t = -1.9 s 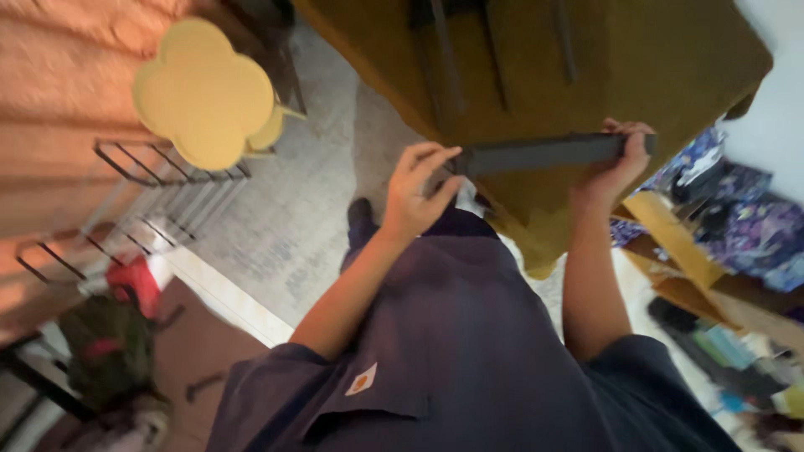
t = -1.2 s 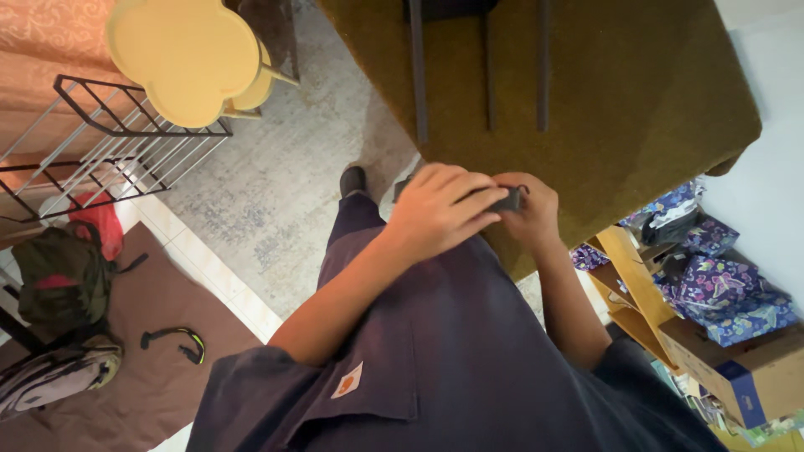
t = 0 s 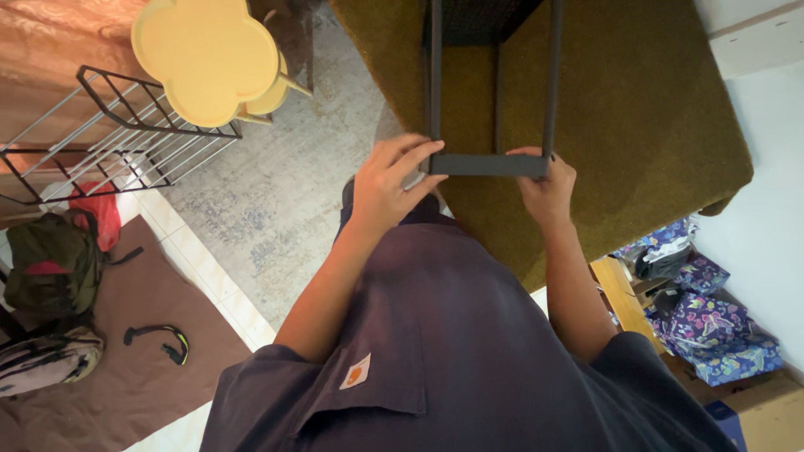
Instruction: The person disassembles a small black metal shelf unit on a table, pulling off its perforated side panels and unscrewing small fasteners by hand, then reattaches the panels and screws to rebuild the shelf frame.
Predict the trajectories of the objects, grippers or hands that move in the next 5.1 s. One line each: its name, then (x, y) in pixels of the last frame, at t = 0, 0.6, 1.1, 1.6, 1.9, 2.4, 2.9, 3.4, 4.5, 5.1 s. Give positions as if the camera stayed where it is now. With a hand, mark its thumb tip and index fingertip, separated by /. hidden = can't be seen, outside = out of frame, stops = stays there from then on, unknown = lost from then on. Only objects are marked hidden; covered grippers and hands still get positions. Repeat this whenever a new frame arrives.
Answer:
black perforated shelf panel: (490, 164) (513, 168) (514, 166) (497, 165) (517, 171) (546, 197) (548, 213) (524, 212) (494, 205) (496, 207)
black multi-tier shelf unit: (484, 28) (484, 28) (484, 28) (484, 28) (484, 28) outside outside outside outside outside
left hand: (443, 176)/(438, 144) (516, 175)/(536, 140) (517, 177)/(542, 134) (511, 177)/(525, 132) (446, 140)/(483, 121) (470, 178)/(491, 178) (469, 175)/(460, 174) (446, 200)/(464, 183) (509, 161)/(505, 163) (511, 68)/(572, 25)
right hand: (518, 165)/(514, 153) (510, 164)/(517, 154) (512, 165)/(518, 156) (510, 162)/(516, 142) (548, 194)/(582, 177) (552, 238)/(567, 223) (545, 248)/(556, 224) (523, 237)/(537, 219) (548, 215)/(551, 195) (512, 249)/(518, 229)

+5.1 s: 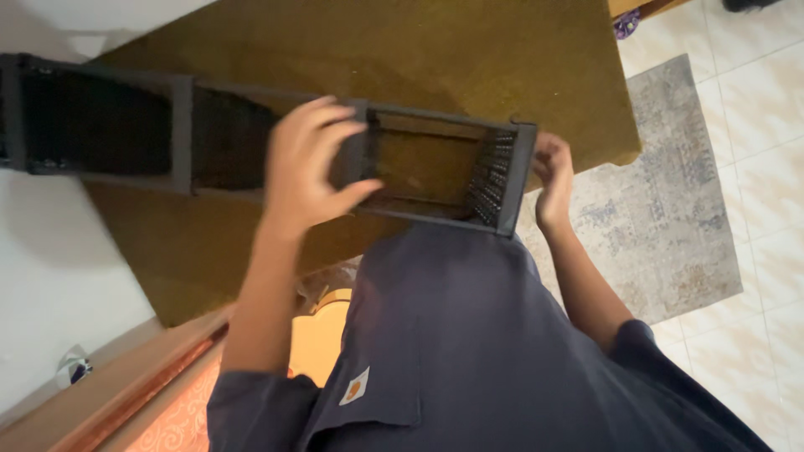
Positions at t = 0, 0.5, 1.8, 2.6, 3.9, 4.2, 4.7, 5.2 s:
black perforated shelf panel: (502, 178) (520, 162) (551, 104) (539, 129) (512, 106) (519, 108) (534, 89) (537, 85)
black multi-tier shelf unit: (207, 138) (220, 120) (291, 124) (222, 98) (201, 83) (209, 89) (219, 75) (222, 75)
left hand: (374, 183)/(349, 131) (222, 156)/(217, 138) (336, 201)/(334, 195) (308, 65)/(296, 18) (489, 54)/(487, 56) (481, 72)/(486, 72) (515, 100)/(505, 58) (488, 155)/(487, 139)
right hand: (559, 152)/(540, 135) (492, 211)/(494, 203) (560, 176)/(547, 173) (559, 93)/(550, 86) (548, 54)/(508, 73) (544, 57)/(509, 75) (569, 70)/(528, 72) (549, 81)/(537, 82)

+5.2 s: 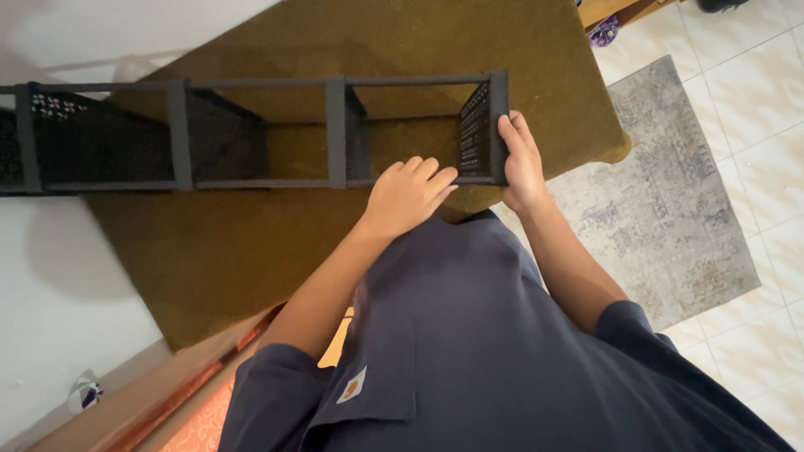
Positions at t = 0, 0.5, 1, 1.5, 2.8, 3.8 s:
black perforated shelf panel: (485, 128) (484, 131) (485, 132) (487, 130) (483, 134) (506, 98)
black multi-tier shelf unit: (195, 134) (198, 137) (198, 131) (192, 128) (191, 135) (223, 98)
left hand: (452, 189)/(449, 175) (456, 190)/(452, 170) (444, 182)/(441, 188) (450, 149)/(452, 122) (430, 184)/(430, 178) (224, 124)/(193, 123)
right hand: (505, 117)/(494, 118) (506, 117)/(496, 123) (508, 118)/(495, 118) (507, 122)/(497, 110) (499, 115)/(488, 96) (522, 122)/(497, 133)

